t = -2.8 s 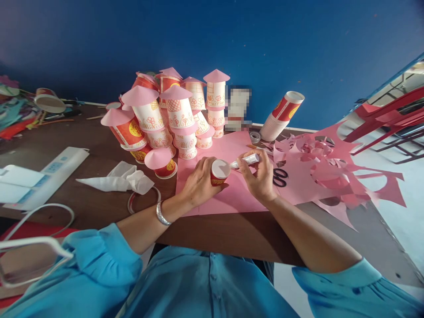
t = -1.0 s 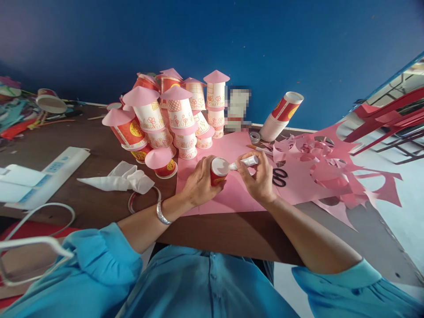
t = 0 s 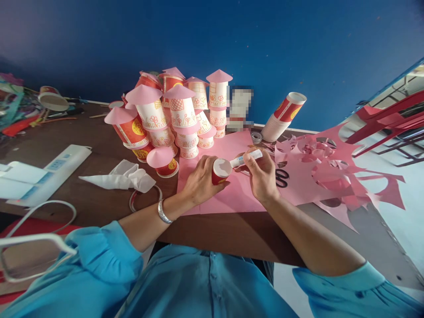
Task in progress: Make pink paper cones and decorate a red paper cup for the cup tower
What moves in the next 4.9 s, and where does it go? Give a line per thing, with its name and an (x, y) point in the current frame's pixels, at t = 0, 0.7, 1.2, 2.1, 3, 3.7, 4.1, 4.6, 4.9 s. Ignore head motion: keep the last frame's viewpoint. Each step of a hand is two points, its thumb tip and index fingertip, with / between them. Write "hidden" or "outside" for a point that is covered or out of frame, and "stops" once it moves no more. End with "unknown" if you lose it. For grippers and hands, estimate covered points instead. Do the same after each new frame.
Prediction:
right hand: (245, 155)/(248, 155) (243, 153)/(245, 156) (244, 153)/(246, 156) (240, 160)/(245, 159) (240, 159)/(246, 159) (239, 161)/(245, 161) (238, 165)/(244, 163) stops

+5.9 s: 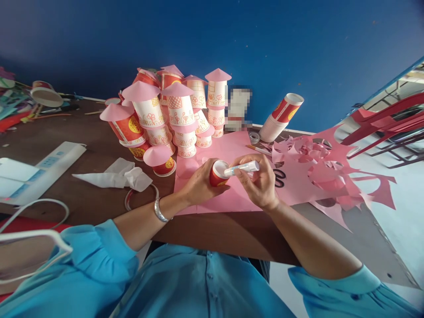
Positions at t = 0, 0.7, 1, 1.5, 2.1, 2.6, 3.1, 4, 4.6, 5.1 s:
red paper cup: (219, 173) (223, 180) (226, 181) (224, 179) (222, 174) (220, 172) stops
white glue tube: (242, 168) (239, 171) (241, 167) (245, 162) (247, 159) (247, 160) (244, 161) (244, 163) stops
left hand: (226, 186)/(221, 167) (225, 189)/(227, 172) (226, 190)/(228, 173) (226, 190)/(226, 168) (223, 185)/(226, 163) (224, 181)/(221, 163) (224, 182)/(220, 165) stops
right hand: (236, 170)/(241, 164) (229, 174)/(234, 169) (231, 169)/(238, 165) (236, 162)/(244, 163) (239, 159)/(245, 158) (239, 159)/(245, 159) (237, 159)/(244, 159) (235, 162)/(243, 162) stops

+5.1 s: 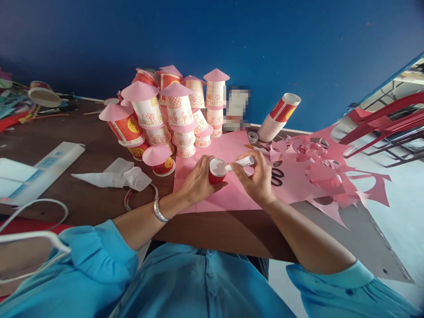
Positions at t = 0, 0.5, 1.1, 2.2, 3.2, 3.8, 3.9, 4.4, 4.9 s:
white glue tube: (241, 163) (243, 164) (239, 169) (230, 184) (231, 159) (237, 158) (242, 152) (234, 157) (211, 168)
left hand: (223, 183)/(217, 164) (222, 181)/(216, 163) (222, 179)/(216, 165) (219, 178)/(218, 167) (228, 181)/(212, 145) (232, 188)/(217, 147) (232, 188)/(218, 146) (227, 181)/(215, 143) (219, 174)/(217, 167)
right hand: (232, 162)/(240, 161) (234, 162)/(241, 163) (230, 169)/(235, 166) (219, 182)/(225, 181) (240, 160)/(236, 161) (247, 157)/(244, 159) (250, 153)/(247, 157) (239, 159)/(238, 158) (228, 170)/(229, 171)

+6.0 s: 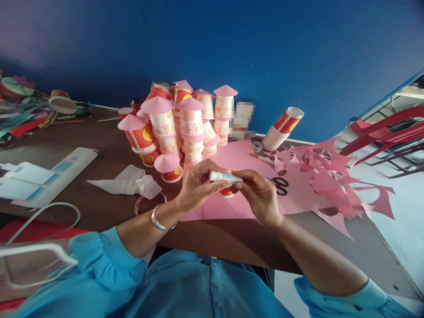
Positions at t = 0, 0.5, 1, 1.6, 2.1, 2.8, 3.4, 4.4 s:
white glue tube: (225, 178) (249, 156) (248, 155) (248, 157) (247, 158) (250, 150) (246, 163) (245, 164)
small clear glue cap: hidden (211, 169) (217, 160) (225, 146) (233, 149) (240, 143) (237, 162) (235, 162)
left hand: (232, 183)/(227, 178) (209, 163)/(210, 160) (209, 168)/(213, 167) (227, 146)/(221, 142) (233, 149)/(225, 144) (227, 146)/(221, 136) (199, 185)/(208, 172) (193, 178)/(194, 173)
right hand: (235, 182)/(232, 177) (255, 163)/(255, 159) (252, 159)/(251, 157) (255, 162)/(251, 159) (254, 163)/(250, 160) (255, 156)/(254, 154) (251, 164)/(246, 158) (250, 163)/(245, 161)

